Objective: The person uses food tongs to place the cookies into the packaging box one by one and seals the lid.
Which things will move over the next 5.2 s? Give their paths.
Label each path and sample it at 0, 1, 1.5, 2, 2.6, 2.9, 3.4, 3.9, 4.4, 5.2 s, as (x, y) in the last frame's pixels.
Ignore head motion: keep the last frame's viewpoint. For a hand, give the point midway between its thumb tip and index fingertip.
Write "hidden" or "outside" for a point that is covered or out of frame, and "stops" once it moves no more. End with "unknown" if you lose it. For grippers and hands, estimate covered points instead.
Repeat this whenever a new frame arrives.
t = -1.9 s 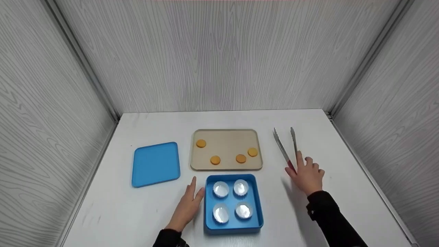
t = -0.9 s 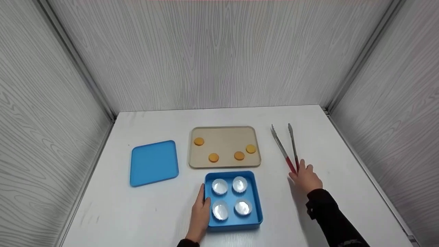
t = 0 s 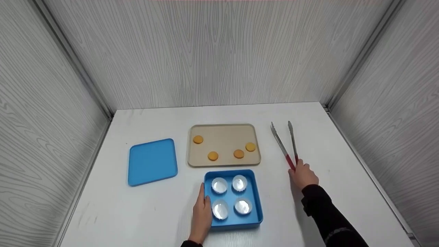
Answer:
metal tongs with red handles: (289, 152) (290, 150) (290, 148) (280, 145) (272, 162) (270, 164) (267, 164) (267, 165) (269, 165) (276, 177)
round golden cookie: (239, 154) (239, 154) (239, 154) (239, 154) (239, 154) (239, 154) (239, 154) (239, 153) (240, 151) (239, 163)
right hand: (291, 164) (294, 164) (294, 160) (287, 159) (286, 173) (285, 175) (283, 174) (284, 176) (287, 176) (298, 188)

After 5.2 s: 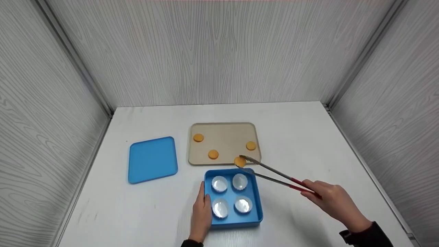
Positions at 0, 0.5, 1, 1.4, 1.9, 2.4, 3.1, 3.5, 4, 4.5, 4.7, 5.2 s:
metal tongs with red handles: (277, 176) (277, 190) (276, 190) (274, 189) (274, 189) (274, 188) (279, 166) (279, 160) (276, 158) stops
round golden cookie: (239, 162) (240, 179) (240, 179) (239, 179) stops
right hand: (299, 187) (301, 198) (300, 198) (298, 198) (296, 197) (296, 197) (299, 182) (296, 176) (290, 173) stops

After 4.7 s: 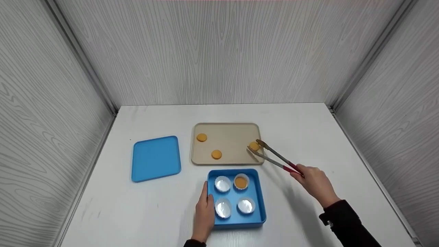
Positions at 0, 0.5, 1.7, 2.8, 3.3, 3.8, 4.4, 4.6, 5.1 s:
metal tongs with red handles: (279, 159) (278, 159) (276, 158) (277, 161) (277, 160) (274, 160) (259, 181) (256, 188) (251, 191)
round golden cookie: (254, 146) (254, 146) (254, 146) (256, 147) (257, 146) (251, 143) (229, 166) (224, 173) (222, 180)
right hand: (292, 172) (292, 172) (289, 171) (290, 173) (292, 173) (292, 173) (281, 193) (278, 199) (274, 201)

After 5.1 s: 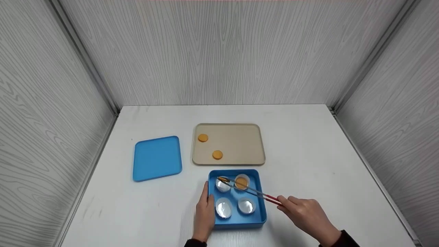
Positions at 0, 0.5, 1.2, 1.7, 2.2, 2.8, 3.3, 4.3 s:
metal tongs with red handles: (252, 191) (251, 191) (253, 191) (257, 188) (259, 180) (257, 169) (253, 167) (245, 162)
right hand: (275, 201) (274, 200) (274, 200) (276, 198) (278, 191) (272, 180) (266, 174) (257, 168)

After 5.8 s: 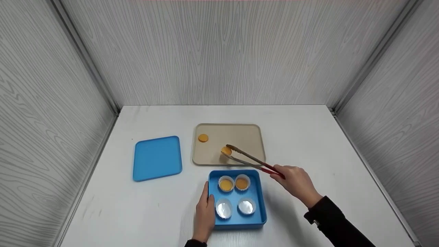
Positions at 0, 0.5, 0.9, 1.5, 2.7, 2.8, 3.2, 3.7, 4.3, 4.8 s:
metal tongs with red handles: (254, 162) (268, 168) (275, 173) (283, 183) (280, 205) (279, 205) (279, 206) (281, 203) (281, 194) (280, 181)
round golden cookie: (226, 151) (237, 152) (241, 158) (250, 170) (248, 201) (248, 201) (243, 200) stops
right hand: (269, 172) (287, 179) (296, 186) (310, 193) (307, 211) (306, 211) (304, 211) (307, 209) (306, 201) (303, 190)

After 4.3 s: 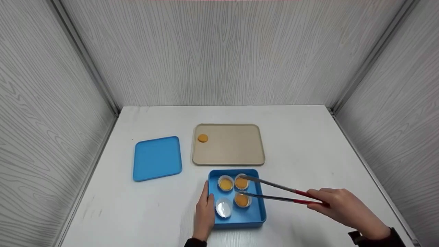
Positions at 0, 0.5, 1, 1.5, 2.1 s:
metal tongs with red handles: (280, 192) (279, 179) (274, 166) (265, 156) (250, 149)
right hand: (305, 200) (302, 189) (295, 176) (282, 167) (263, 157)

